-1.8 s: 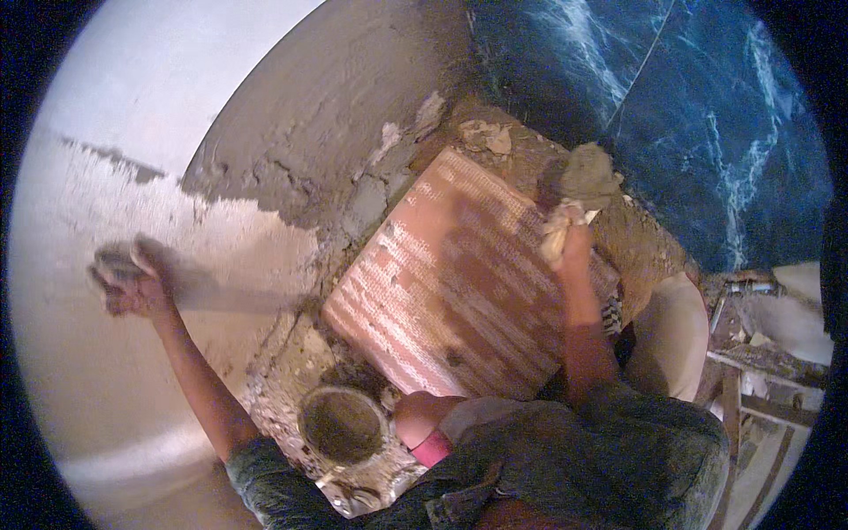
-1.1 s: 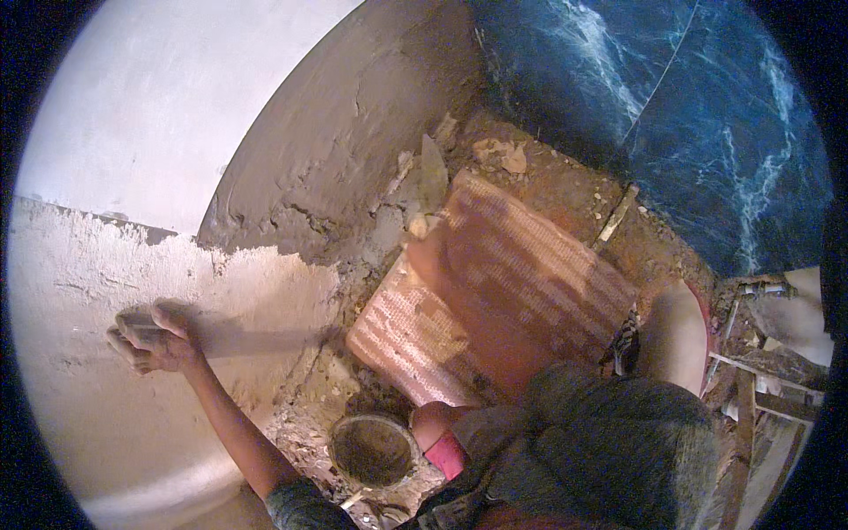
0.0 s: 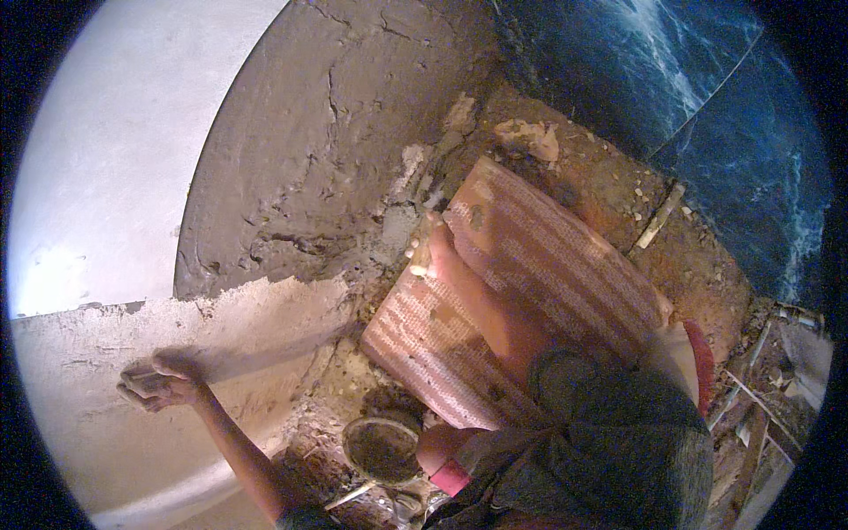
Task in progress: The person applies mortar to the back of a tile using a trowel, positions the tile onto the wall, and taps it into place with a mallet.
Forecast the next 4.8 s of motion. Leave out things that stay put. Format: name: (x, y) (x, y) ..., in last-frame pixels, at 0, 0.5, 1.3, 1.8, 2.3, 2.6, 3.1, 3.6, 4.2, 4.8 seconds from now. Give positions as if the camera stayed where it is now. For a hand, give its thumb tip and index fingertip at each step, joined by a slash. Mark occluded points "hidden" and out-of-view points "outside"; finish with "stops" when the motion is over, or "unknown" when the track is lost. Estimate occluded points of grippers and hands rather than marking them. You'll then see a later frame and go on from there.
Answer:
pointed mason's trowel: (435, 212) (391, 261) (444, 202) (423, 205) (455, 185) (440, 177) (442, 209) (460, 164) (473, 168) (444, 208)
right hand: (432, 207)/(420, 218) (392, 246)/(381, 260) (448, 190)/(436, 200) (416, 195)/(402, 212) (459, 174)/(448, 187) (436, 164)/(422, 178) (442, 203)/(428, 215) (462, 160)/(452, 170) (473, 162)/(463, 175) (442, 210)/(429, 228)

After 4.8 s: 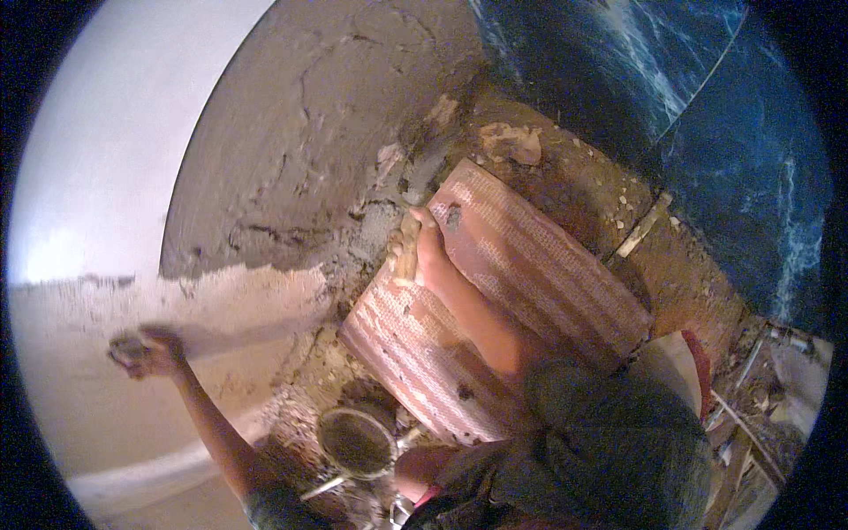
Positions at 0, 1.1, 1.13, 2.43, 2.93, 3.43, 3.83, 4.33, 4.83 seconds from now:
pointed mason's trowel: (416, 205) (428, 497) (427, 498) (430, 468) (459, 438) (436, 479) (425, 470) (454, 468) (431, 493)
left hand: (142, 324)/(116, 337) (420, 518)/(422, 517) (421, 518)/(424, 516) (424, 508)/(424, 502) (420, 517)/(424, 507) (424, 521)/(421, 512) (425, 516)/(424, 508) (424, 521)/(425, 510) (422, 524)/(423, 513)
right hand: (413, 208)/(401, 224) (458, 484)/(455, 473) (459, 483)/(455, 473) (455, 463)/(452, 458) (491, 458)/(477, 452) (467, 463)/(447, 460) (455, 451)/(452, 449) (488, 471)/(489, 460) (468, 489)/(463, 480)

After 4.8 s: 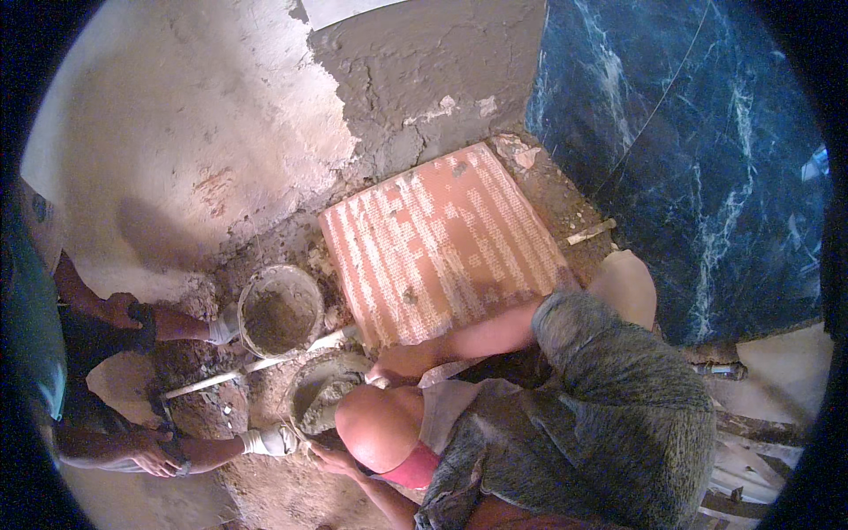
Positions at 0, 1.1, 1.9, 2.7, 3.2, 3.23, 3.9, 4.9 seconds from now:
pointed mason's trowel: (342, 384) (352, 374) (520, 132) (495, 120) (502, 116) stops
mortar bucket with wire handle: (331, 399) (332, 400) (304, 386) stops
left hand: (308, 438)/(309, 433) (303, 439)/(304, 433) (254, 105)/(226, 95) (232, 60)/(203, 51) (231, 59)/(204, 49) (228, 64)/(202, 53) (235, 60)/(200, 54) (231, 66)/(194, 61)
right hand: (386, 391)/(382, 382) (390, 367)/(382, 360) (500, 149)/(502, 154) (483, 125)/(487, 129) (477, 132)/(491, 129) (476, 131)/(493, 132) (483, 129)/(497, 130) (476, 131)/(484, 137)

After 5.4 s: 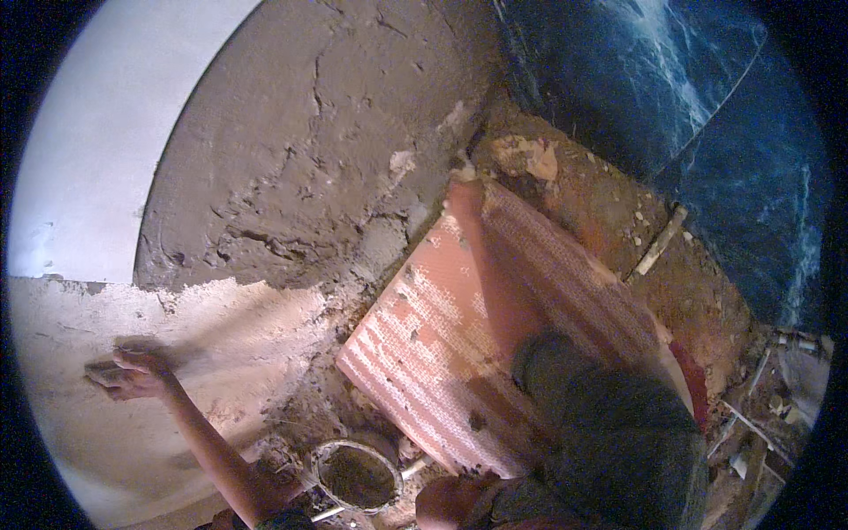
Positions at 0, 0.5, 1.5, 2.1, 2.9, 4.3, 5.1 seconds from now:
pointed mason's trowel: (473, 143) (493, 124) (433, 184) (389, 284) (386, 255) (351, 278) (326, 392)
left hand: (118, 353)/(89, 366) (120, 359)/(92, 370) (117, 354)/(90, 366) (120, 350)/(92, 371) (118, 345)/(88, 365) (119, 344)/(88, 365) (171, 410)/(149, 403)
right hand: (461, 162)/(474, 160) (447, 167)/(463, 158) (411, 217)/(418, 212) (378, 306)/(382, 303) (363, 291)/(368, 287) (341, 330)/(350, 311) (384, 442)/(378, 414)

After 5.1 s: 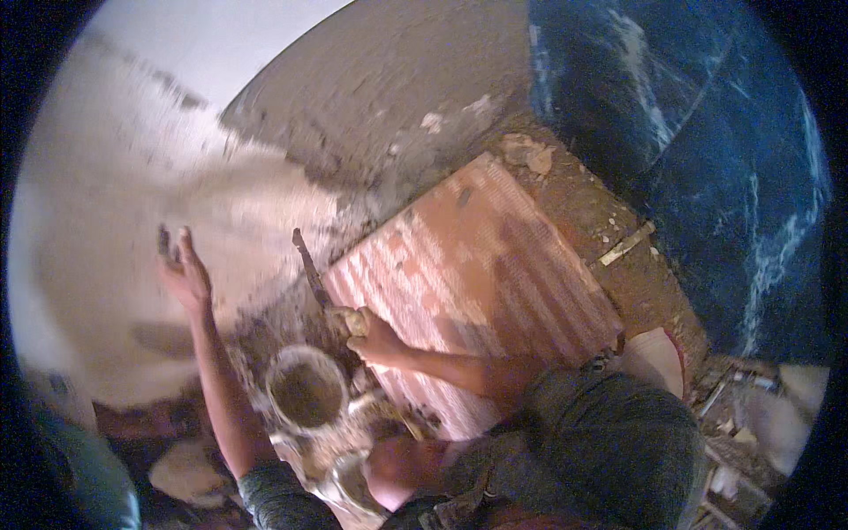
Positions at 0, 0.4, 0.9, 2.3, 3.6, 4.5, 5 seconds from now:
pointed mason's trowel: (318, 281) (362, 409) (392, 456) (378, 299) (508, 120) (490, 143) (473, 150)
mortar bucket with wire handle: (352, 482) (352, 482) (382, 474) (362, 490) stops
left hand: (187, 233)/(165, 228) (313, 499)/(306, 500) (374, 493)/(369, 489) (272, 454)/(261, 448) (164, 132)/(119, 151) (160, 141)/(115, 163) (157, 135)/(119, 151)
right hand: (353, 342)/(355, 318) (398, 401)/(388, 380) (395, 425)/(394, 417) (429, 342)/(410, 327) (502, 126)/(498, 128) (468, 149)/(479, 148) (453, 152)/(464, 150)

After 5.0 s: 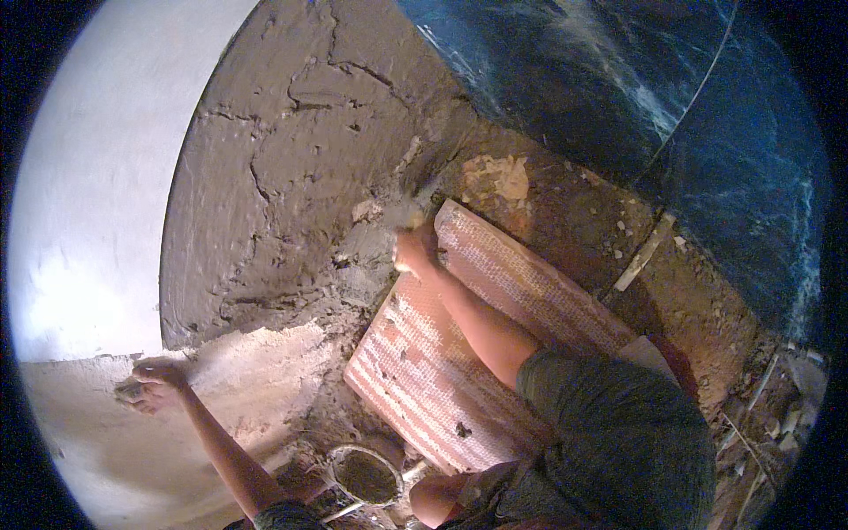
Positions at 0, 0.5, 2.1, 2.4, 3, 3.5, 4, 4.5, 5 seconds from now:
pointed mason's trowel: (421, 205) (435, 162) (443, 150) (401, 195) (366, 270) (370, 428) (382, 299) (374, 404) (367, 456)
mortar bucket with wire handle: (364, 474) (364, 474) (364, 474) (364, 474) (364, 474) (364, 474) (374, 455) (371, 458) (371, 468)
left hand: (137, 364)/(120, 388) (136, 370)/(120, 395) (137, 370)/(117, 395) (139, 367)/(123, 395) (142, 367)/(123, 394) (299, 463)/(288, 464) (371, 494)/(378, 491) (359, 492)/(364, 484) (337, 490)/(344, 484)
right hand: (401, 219)/(412, 210) (407, 183)/(422, 172) (430, 154)/(427, 157) (382, 209)/(391, 198) (350, 292)/(357, 273) (417, 438)/(409, 425) (419, 295)/(407, 269) (407, 396)/(386, 379) (400, 458)/(388, 450)

